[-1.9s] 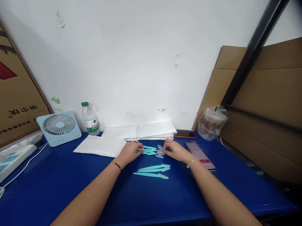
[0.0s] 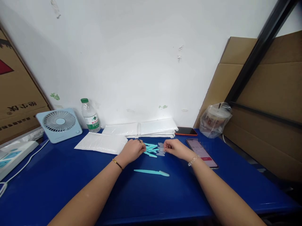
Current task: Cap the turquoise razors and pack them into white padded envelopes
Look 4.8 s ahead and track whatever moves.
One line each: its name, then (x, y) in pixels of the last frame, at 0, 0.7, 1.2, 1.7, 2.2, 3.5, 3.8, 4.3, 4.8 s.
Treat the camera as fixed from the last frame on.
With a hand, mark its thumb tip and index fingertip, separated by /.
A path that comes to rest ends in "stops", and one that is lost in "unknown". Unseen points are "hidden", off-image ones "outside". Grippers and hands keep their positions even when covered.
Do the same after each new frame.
turquoise razor: (152, 172) (151, 159) (146, 142) (147, 146) (150, 151) (153, 167) stops
clear plastic razor cap: hidden hidden hidden hidden hidden (160, 183) (155, 180) (165, 139) (164, 141)
clear plastic razor cap: hidden hidden (165, 142) (163, 143) (160, 147) hidden hidden (166, 168) (166, 168)
left hand: (145, 149)/(144, 152) (148, 159)/(148, 160) (146, 143)/(147, 148) (147, 147)/(145, 152) (151, 153)/(148, 158) (143, 152)/(141, 154) (144, 150)/(141, 152) (148, 152)/(145, 153) (149, 153)/(146, 154)
right hand: (164, 150)/(165, 151) (163, 162)/(164, 162) (166, 141)/(164, 141) (166, 139)/(167, 142) (160, 145)/(162, 150) (162, 176)/(159, 172) (160, 180)/(158, 181) (167, 138)/(167, 136) (165, 139)/(166, 137)

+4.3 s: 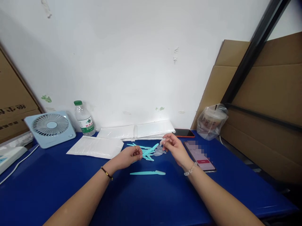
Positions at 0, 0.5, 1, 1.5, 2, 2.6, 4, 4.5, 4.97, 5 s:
turquoise razor: (147, 152) (147, 153) (148, 168) stops
turquoise razor: hidden hidden hidden hidden (145, 149) (145, 150) (148, 169) stops
clear plastic razor cap: (162, 143) (160, 144) (160, 166) stops
left hand: (144, 157)/(141, 158) (145, 157)/(142, 159) (144, 166)/(142, 167) (137, 155)/(137, 155) (138, 153)/(137, 154) (140, 154)/(138, 155) (141, 153)/(142, 153) (141, 151)/(140, 154) (140, 148)/(139, 151) (140, 148)/(139, 151)
right hand: (163, 141)/(164, 139) (162, 142)/(162, 140) (160, 151)/(159, 152) (159, 151)/(157, 152) (160, 145)/(160, 146) (159, 149)/(158, 147) (157, 157)/(157, 157) (158, 155)/(157, 156) (159, 146)/(158, 146) (159, 145)/(158, 146)

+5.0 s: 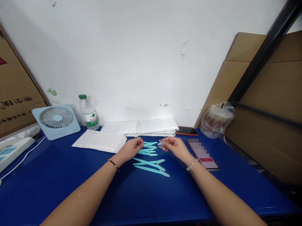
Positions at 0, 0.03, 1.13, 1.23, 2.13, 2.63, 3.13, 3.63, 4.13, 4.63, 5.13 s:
turquoise razor: (147, 148) (147, 148) (150, 156) (149, 159) (149, 159) (149, 159) (149, 159) (149, 159) hidden hidden hidden
turquoise razor: hidden hidden hidden hidden (148, 148) (149, 157) (147, 155) (147, 155) (147, 155) hidden hidden
left hand: (143, 144)/(142, 147) (143, 144)/(142, 147) (148, 154)/(147, 157) (146, 154)/(146, 157) (143, 150)/(142, 150) (147, 154)/(146, 155) (142, 150)/(141, 152) (142, 149)/(141, 151) (142, 149)/(141, 151) (147, 155)/(146, 156) (141, 149)/(140, 152)
right hand: (163, 142)/(162, 142) (163, 141)/(162, 142) (160, 152)/(159, 151) (165, 145)/(163, 146) (163, 145)/(160, 145) (161, 149)/(159, 149) (168, 147)/(169, 148) (166, 150)/(164, 150) (162, 149)/(160, 150) (161, 151)/(160, 153) (163, 146)/(163, 148)

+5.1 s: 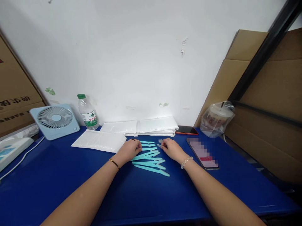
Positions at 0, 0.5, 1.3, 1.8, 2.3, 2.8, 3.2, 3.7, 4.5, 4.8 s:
turquoise razor: hidden hidden (145, 145) (145, 145) (145, 148) (146, 148) (147, 151) hidden hidden hidden
turquoise razor: (143, 142) (143, 142) (143, 142) (143, 142) (143, 142) (143, 142) (143, 142) (144, 146) (145, 146) (146, 149)
left hand: (141, 149)/(140, 151) (140, 148)/(139, 149) (144, 152)/(141, 154) (143, 148)/(143, 147) (141, 148)/(140, 150) (141, 149)/(140, 151) (143, 146)/(143, 145) (140, 145)/(140, 146) (140, 145)/(140, 146) (146, 149)/(145, 147)
right hand: (162, 146)/(163, 147) (163, 143)/(160, 142) (158, 150)/(160, 152) (166, 142)/(165, 143) (163, 145)/(162, 146) (160, 145)/(159, 145) (162, 142)/(160, 141) (163, 142)/(162, 144) (159, 145)/(158, 144) (157, 149)/(155, 148)

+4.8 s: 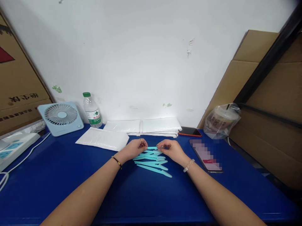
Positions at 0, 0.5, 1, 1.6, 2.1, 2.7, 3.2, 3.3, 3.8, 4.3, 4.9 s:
white padded envelope: (102, 139) (102, 139) (102, 139) (102, 139) (102, 143) (132, 145) (138, 148) (137, 148) (137, 157) (148, 137) (142, 143)
bunch of turquoise razors: (152, 161) (157, 156) (159, 149) (170, 140) (171, 144) (179, 118) (167, 116) (170, 125) hidden hidden hidden
left hand: (148, 148)/(147, 147) (148, 159)/(150, 154) (154, 157)/(155, 154) (131, 158)/(137, 129) (112, 153)/(123, 134) (134, 144)/(145, 126) (144, 151)/(152, 132) (144, 149)/(151, 128) (144, 148)/(149, 144) (147, 146)/(155, 138) (143, 136)/(151, 141)
right hand: (160, 149)/(158, 148) (161, 165)/(157, 148) (164, 154)/(158, 148) (163, 138)/(160, 138) (164, 137)/(162, 143) (172, 104)/(168, 117) (149, 112)/(149, 120) (147, 118)/(148, 125) (133, 133)/(139, 136) (157, 106)/(156, 109) (167, 128)/(163, 128)

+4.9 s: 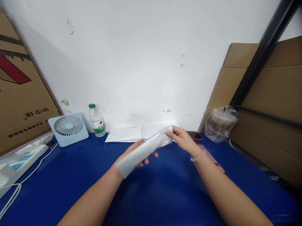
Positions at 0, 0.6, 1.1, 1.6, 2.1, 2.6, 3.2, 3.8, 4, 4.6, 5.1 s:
white padded envelope: (145, 149) (157, 128) stops
white padded envelope: (124, 134) (124, 134) (119, 133) (119, 137) (138, 131) (121, 125) (131, 130) (108, 156) stops
bunch of turquoise razors: hidden hidden hidden hidden hidden (158, 148) (154, 155) (156, 161) stops
left hand: (146, 142)/(154, 147) (128, 139)/(130, 141) (119, 137)/(121, 138) (120, 131)/(121, 131) (144, 129)/(141, 124) (125, 122)/(121, 117) (130, 144)/(129, 126) (154, 153)/(155, 153) (154, 151)/(154, 153) (152, 154)/(152, 152) (150, 145)/(150, 148)
right hand: (167, 133)/(164, 134) (166, 121)/(169, 118) (132, 136)/(133, 137) (145, 152)/(144, 140) (157, 145)/(153, 148) (160, 140)/(162, 146) (161, 142)/(164, 150) (160, 152)/(158, 151) (161, 149)/(158, 149) (161, 154)/(159, 152) (167, 144)/(167, 147)

